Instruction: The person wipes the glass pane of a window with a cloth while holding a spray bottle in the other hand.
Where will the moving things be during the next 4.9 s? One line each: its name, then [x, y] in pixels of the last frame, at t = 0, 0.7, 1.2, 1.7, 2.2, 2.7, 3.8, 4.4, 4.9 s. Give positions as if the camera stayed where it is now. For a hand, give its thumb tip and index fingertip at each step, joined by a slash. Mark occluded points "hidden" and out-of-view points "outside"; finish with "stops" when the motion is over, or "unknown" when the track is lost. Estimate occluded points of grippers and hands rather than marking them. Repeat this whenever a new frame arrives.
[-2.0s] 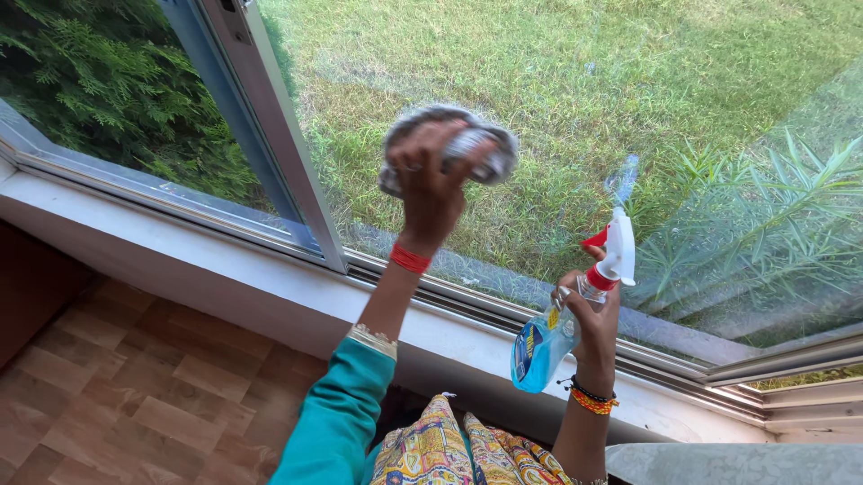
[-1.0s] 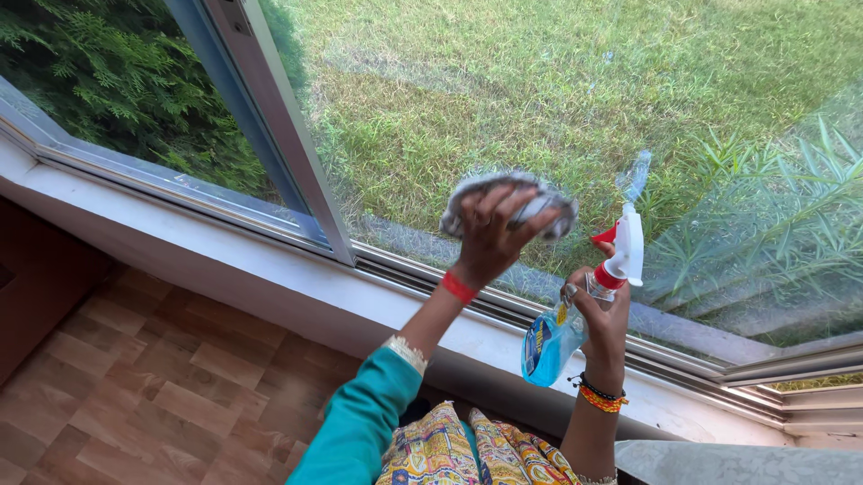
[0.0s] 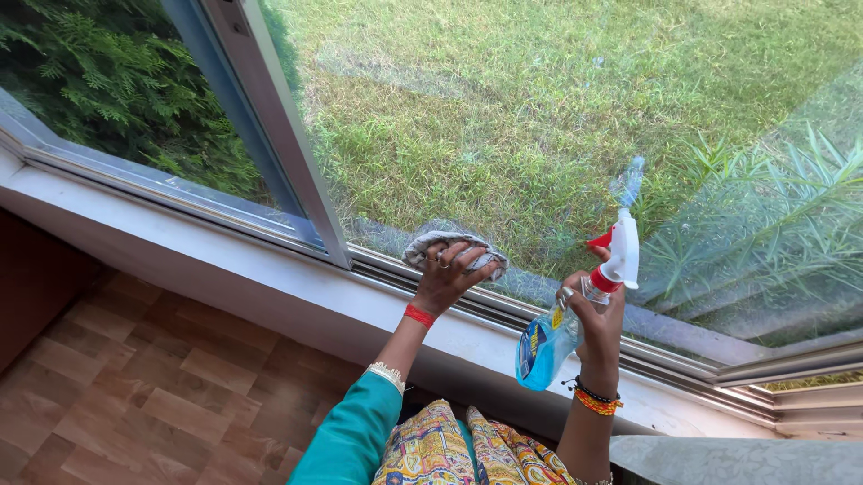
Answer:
grey and white striped cloth: [456, 251] [481, 128] [467, 241] [450, 245] [484, 133] [498, 223] [497, 144] [444, 242] [439, 135]
left hand: [481, 270]/[494, 266] [509, 138]/[534, 126] [499, 262]/[511, 254] [472, 257]/[489, 252] [500, 141]/[531, 125] [531, 240]/[549, 230] [517, 152]/[544, 136] [455, 245]/[473, 236] [449, 139]/[466, 119]
right hand: [567, 292]/[595, 247] [561, 290]/[590, 243] [561, 289]/[590, 243] [554, 288]/[582, 242] [550, 286]/[577, 241] [552, 289]/[578, 246] [552, 292]/[574, 248] [548, 293]/[575, 251] [549, 294]/[586, 243]

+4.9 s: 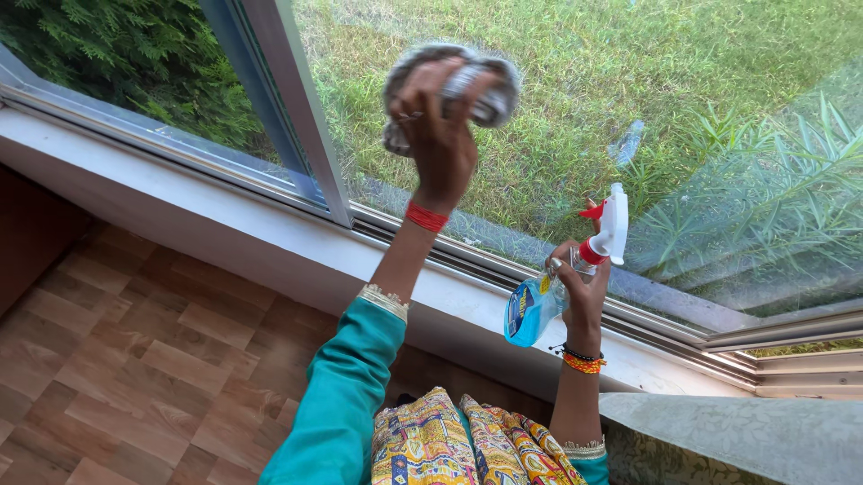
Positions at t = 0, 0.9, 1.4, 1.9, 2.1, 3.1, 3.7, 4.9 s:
grey and white striped cloth: [452, 92] [468, 86] [472, 211] [444, 99] [493, 112] [496, 97] [492, 205] [479, 225]
left hand: [461, 97]/[482, 75] [483, 96]/[507, 77] [500, 226]/[517, 216] [453, 105]/[470, 82] [502, 120]/[530, 99] [497, 106]/[526, 76] [508, 214]/[535, 205] [502, 238]/[522, 227]
right hand: [555, 263]/[594, 213] [555, 256]/[596, 214] [557, 259]/[598, 216] [553, 257]/[593, 213] [554, 255]/[594, 215] [556, 262]/[586, 226] [556, 264]/[592, 222] [557, 261]/[583, 233]

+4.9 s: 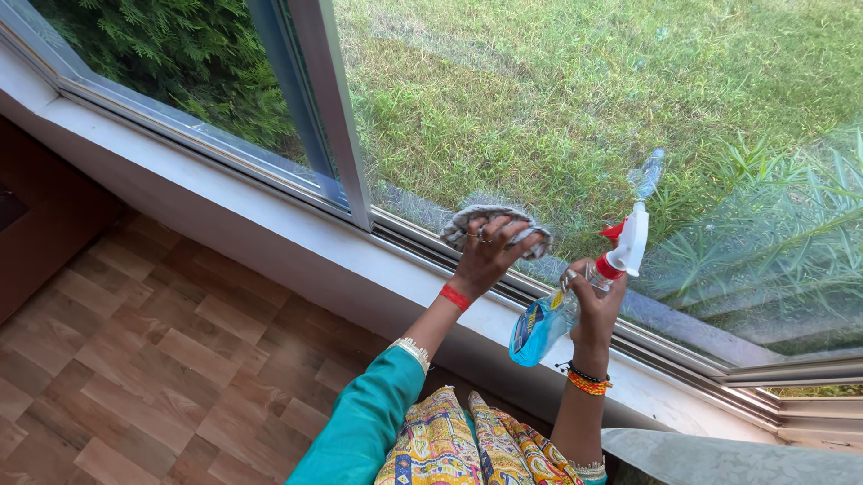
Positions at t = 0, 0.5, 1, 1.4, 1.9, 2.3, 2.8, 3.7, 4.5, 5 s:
grey and white striped cloth: [496, 230] [470, 128] [545, 193] [484, 223] [507, 141] [496, 216] [494, 117] [462, 154] [481, 229] [454, 108]
left hand: [518, 245]/[539, 235] [471, 138]/[480, 117] [570, 209]/[591, 192] [486, 232]/[514, 222] [510, 153]/[526, 126] [501, 221]/[532, 211] [491, 138]/[490, 112] [464, 168]/[456, 145] [486, 236]/[516, 231] [454, 123]/[453, 98]

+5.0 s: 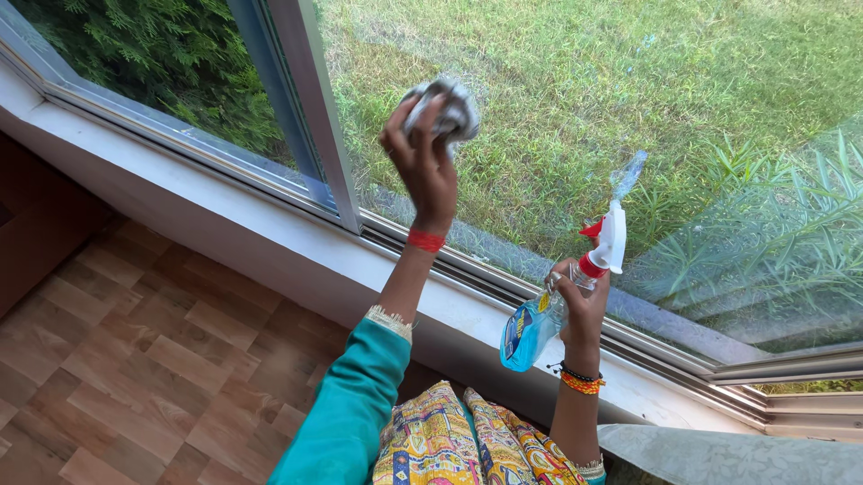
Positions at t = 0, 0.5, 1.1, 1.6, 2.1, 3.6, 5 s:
grey and white striped cloth: [442, 113] [497, 224] [481, 132] [467, 174] [444, 234] [460, 184] [427, 117]
left hand: [443, 128]/[441, 103] [513, 236]/[534, 231] [492, 140]/[511, 132] [485, 185]/[503, 182] [462, 246]/[480, 242] [476, 198]/[502, 196] [438, 126]/[462, 117]
right hand: [556, 276]/[592, 234] [556, 280]/[590, 236] [553, 277]/[585, 235] [551, 279]/[576, 240] [551, 276]/[568, 257] [552, 286]/[587, 244] [555, 284]/[591, 243]

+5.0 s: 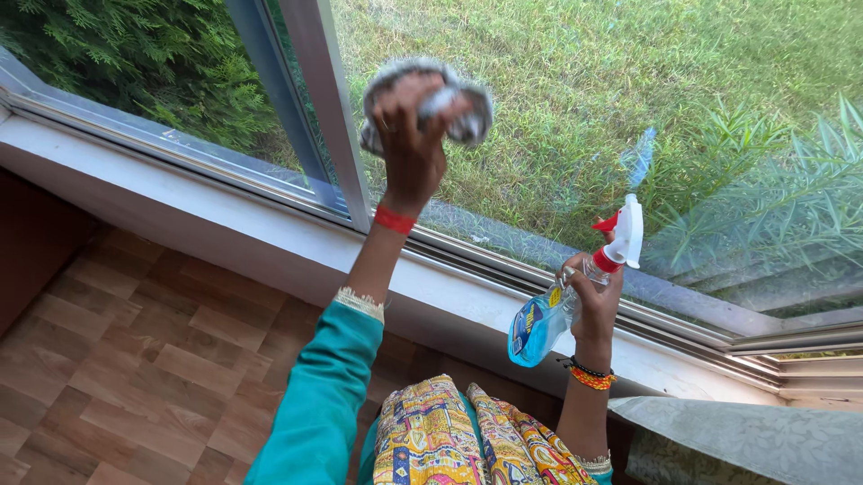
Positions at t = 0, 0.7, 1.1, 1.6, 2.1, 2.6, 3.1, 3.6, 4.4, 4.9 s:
grey and white striped cloth: [426, 105] [392, 197] [396, 193] [470, 123] [479, 231] [525, 147] [527, 194] [503, 224] [512, 184] [481, 219]
left hand: [437, 113]/[465, 103] [398, 206]/[377, 185] [409, 202]/[366, 178] [477, 142]/[504, 109] [500, 255]/[524, 247] [544, 170]/[576, 168] [550, 217]/[572, 206] [520, 243]/[544, 236] [540, 206]/[560, 196] [495, 234]/[517, 228]

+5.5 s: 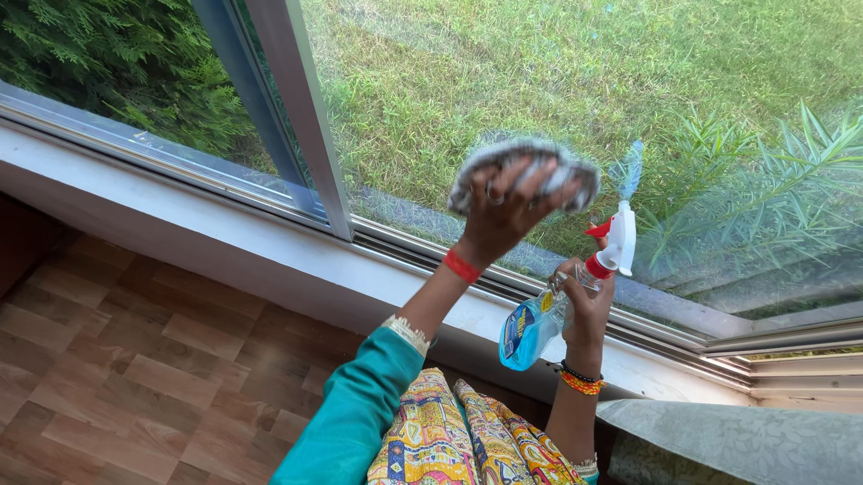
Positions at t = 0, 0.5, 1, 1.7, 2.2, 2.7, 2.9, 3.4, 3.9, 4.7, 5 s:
grey and white striped cloth: [523, 176] [469, 243] [531, 135] [499, 224] [501, 215] [525, 149] [510, 185] [531, 152] [519, 185] [533, 149] [532, 167]
left hand: [554, 198]/[573, 185] [490, 264]/[511, 258] [562, 158]/[589, 149] [521, 244]/[536, 235] [523, 231]/[543, 221] [527, 162]/[571, 152] [515, 199]/[552, 193] [539, 167]/[573, 157] [531, 199]/[561, 190] [534, 161]/[575, 151] [547, 178]/[580, 167]
right hand: [562, 278]/[599, 235] [563, 278]/[599, 235] [562, 277]/[598, 235] [558, 279]/[594, 235] [555, 276]/[589, 232] [550, 267]/[555, 261] [549, 265]/[555, 260] [550, 260]/[572, 241] [546, 261]/[566, 244] [550, 263]/[568, 248] [552, 265]/[573, 244]

